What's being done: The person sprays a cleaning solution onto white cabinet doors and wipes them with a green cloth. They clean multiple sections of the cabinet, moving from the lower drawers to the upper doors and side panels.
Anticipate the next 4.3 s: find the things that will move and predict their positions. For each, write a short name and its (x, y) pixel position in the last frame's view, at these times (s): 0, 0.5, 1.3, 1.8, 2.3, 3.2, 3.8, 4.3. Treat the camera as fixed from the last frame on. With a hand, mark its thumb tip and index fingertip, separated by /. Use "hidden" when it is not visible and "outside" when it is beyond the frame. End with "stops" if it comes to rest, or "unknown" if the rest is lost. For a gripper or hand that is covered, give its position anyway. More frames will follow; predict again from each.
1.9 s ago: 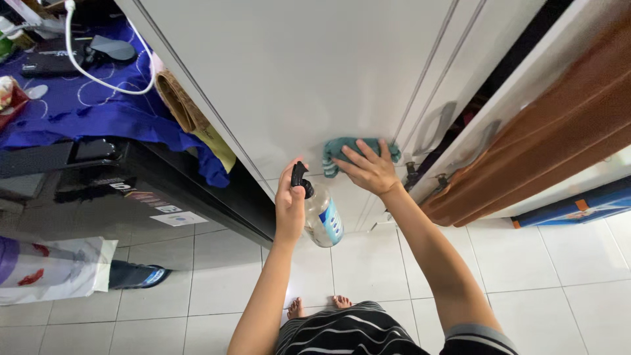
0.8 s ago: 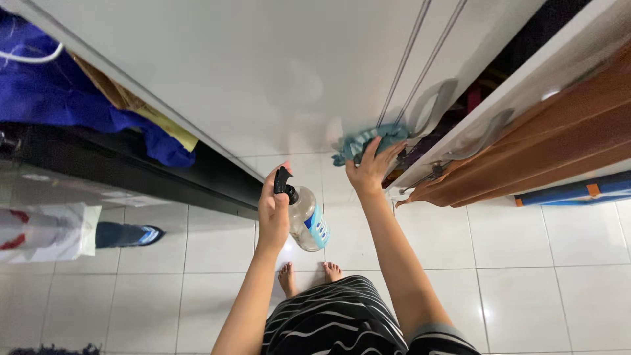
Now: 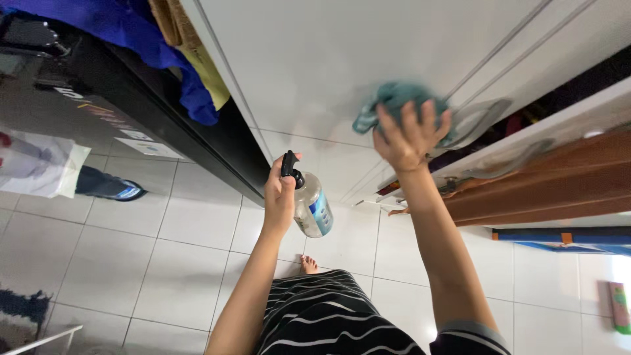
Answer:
clear spray bottle with black trigger: (312, 205) (304, 207) (289, 210) (250, 212) (227, 212) (208, 212) (209, 212) (207, 223)
green cloth: (402, 108) (379, 134) (350, 144) (336, 81) (310, 149) (279, 139) (287, 118) (284, 156)
left hand: (288, 176)/(295, 156) (284, 177)/(291, 158) (269, 183)/(280, 163) (225, 185)/(240, 165) (204, 186)/(222, 164) (193, 183)/(218, 167) (194, 180)/(222, 167) (190, 190)/(220, 175)
right hand: (382, 122)/(378, 107) (371, 141)/(352, 136) (342, 157)/(327, 150) (324, 94)/(312, 64) (305, 159)/(290, 152) (265, 146)/(254, 138) (277, 136)/(258, 115) (278, 161)/(257, 150)

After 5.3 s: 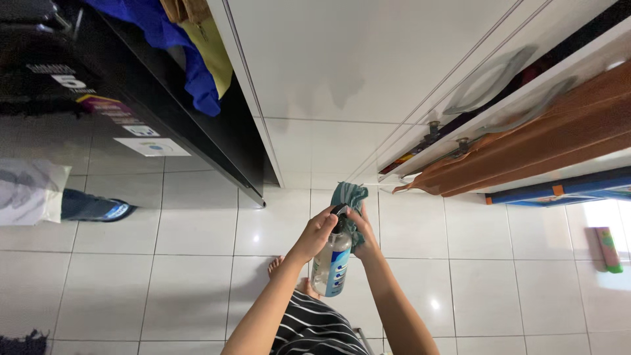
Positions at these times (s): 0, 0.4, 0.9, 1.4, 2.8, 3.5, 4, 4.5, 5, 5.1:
clear spray bottle with black trigger: (331, 260) (325, 244) (304, 200) (302, 177) (300, 184) (295, 166) (292, 168) (283, 169) (277, 170) (278, 171)
green cloth: (351, 207) (361, 206) (353, 167) (352, 141) (361, 132) (325, 134) (322, 105) (329, 79) (301, 128) (312, 110)
left hand: (335, 215)/(346, 210) (327, 211)/(330, 199) (300, 181)/(306, 168) (296, 167)/(305, 149) (307, 169)/(306, 161) (285, 153)/(294, 137) (282, 151)/(290, 131) (274, 154)/(282, 135) (262, 153)/(267, 129) (264, 155)/(273, 134)
right hand: (349, 211)/(352, 195) (353, 208)/(361, 196) (343, 174)/(358, 161) (345, 145)/(352, 138) (352, 135)/(359, 128) (315, 144)/(309, 142) (310, 112)/(304, 108) (316, 83)/(307, 73) (291, 138)/(287, 136) (302, 122)/(296, 119)

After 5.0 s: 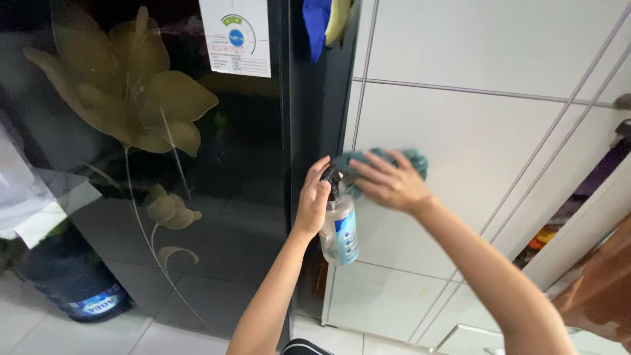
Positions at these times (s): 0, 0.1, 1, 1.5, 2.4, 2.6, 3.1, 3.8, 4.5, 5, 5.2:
clear spray bottle with black trigger: (339, 226) (342, 228) (374, 220) (382, 222) (404, 232) (407, 233) (413, 235) (426, 237) (433, 247) (431, 258) (430, 257)
green cloth: (383, 169) (403, 133) (475, 86) (440, 186) (517, 132) (526, 113) (479, 158) (492, 200) (532, 181) (581, 147) (573, 157)
left hand: (324, 181)/(333, 162) (326, 183)/(340, 172) (360, 179)/(375, 172) (378, 185)/(390, 178) (414, 197)/(417, 195) (417, 199)/(420, 196) (416, 196)/(419, 191) (431, 201)/(435, 196) (445, 216)/(446, 210) (443, 225)/(445, 222) (441, 228)/(443, 222)
right hand: (364, 187)/(359, 179) (384, 156)/(378, 145) (442, 109)/(441, 88) (423, 202)/(416, 196) (493, 148)/(490, 130) (495, 129)/(502, 108) (454, 174)/(453, 156) (471, 204)/(486, 182) (503, 186)/(536, 168) (544, 149)/(590, 127) (539, 162)/(584, 142)

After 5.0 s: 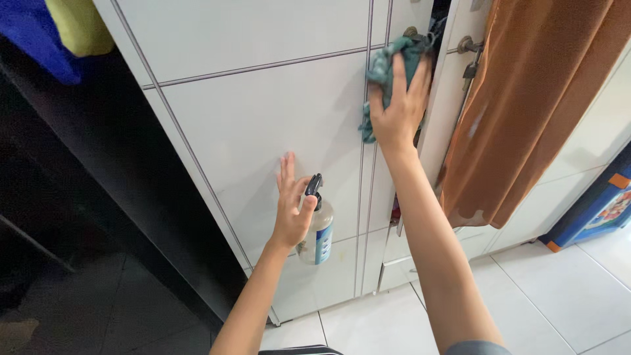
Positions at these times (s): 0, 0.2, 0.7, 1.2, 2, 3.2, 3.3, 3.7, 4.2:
clear spray bottle with black trigger: (317, 229) (316, 229) (321, 254) (321, 254) (317, 253) (294, 261) (292, 260) (289, 263) (274, 272)
green cloth: (396, 77) (393, 89) (373, 198) (392, 132) (390, 116) (339, 199) (339, 198) (347, 104) (317, 200)
left hand: (313, 195)/(320, 187) (312, 199)/(318, 188) (319, 225)/(323, 212) (314, 228)/(319, 215) (307, 227)/(311, 214) (285, 233)/(287, 219) (282, 231)/(285, 218) (274, 230)/(280, 217) (262, 239)/(268, 225)
right hand: (373, 88)/(396, 57) (373, 101)/(395, 73) (359, 208)/(371, 187) (373, 140)/(392, 119) (378, 130)/(385, 106) (327, 213)/(317, 206) (334, 215)/(319, 208) (337, 121)/(329, 96) (315, 220)/(298, 212)

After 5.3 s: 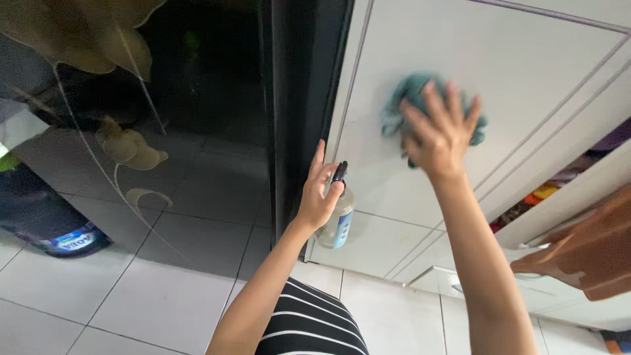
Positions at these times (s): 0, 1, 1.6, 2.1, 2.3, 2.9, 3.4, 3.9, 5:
clear spray bottle with black trigger: (338, 215) (307, 215) (300, 214) (298, 215) (302, 214) (316, 216) (327, 212) (333, 222) (380, 222)
green cloth: (430, 114) (399, 69) (349, 169) (383, 90) (361, 139) (386, 159) (375, 142) (366, 194) (459, 152)
left hand: (340, 182)/(346, 172) (302, 181)/(312, 171) (296, 184)/(309, 174) (290, 186)/(305, 178) (291, 187)/(308, 177) (307, 195)/(323, 185) (321, 191)/(328, 178) (329, 199)/(332, 187) (385, 200)/(383, 189)
right hand: (413, 132)/(404, 108) (380, 87)/(373, 53) (332, 180)/(322, 174) (358, 109)/(355, 78) (342, 151)/(334, 136) (369, 170)/(360, 154) (355, 154)/(350, 145) (357, 208)/(348, 202) (439, 160)/(438, 147)

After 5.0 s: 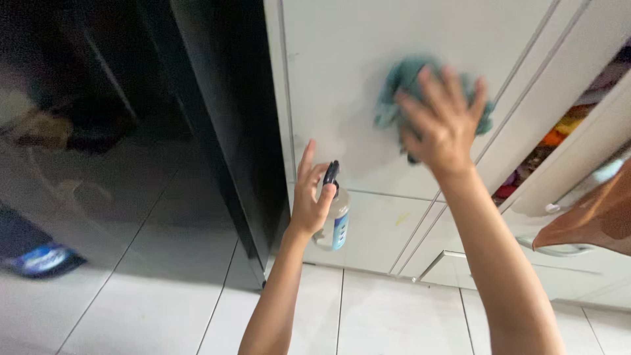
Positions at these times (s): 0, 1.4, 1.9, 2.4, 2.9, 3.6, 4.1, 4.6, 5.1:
clear spray bottle with black trigger: (334, 217) (369, 225) (376, 228) (381, 233) (381, 234) (355, 250) (335, 258) (327, 244) (331, 235)
green cloth: (430, 104) (406, 192) (445, 162) (465, 125) (510, 141) (443, 205) (460, 205) (383, 224) (367, 209)
left hand: (333, 185)/(337, 172) (374, 206)/(372, 186) (385, 212)/(382, 191) (389, 214)/(385, 194) (382, 208)/(384, 185) (357, 222)/(363, 212) (344, 226)/(345, 226) (321, 219)/(326, 205) (327, 218)/(328, 203)
right hand: (406, 121)/(399, 100) (392, 208)/(380, 199) (421, 177)/(424, 158) (439, 145)/(448, 114) (477, 146)/(525, 125) (435, 212)/(451, 198) (451, 202)/(477, 191) (370, 236)/(365, 225) (350, 218)/(346, 206)

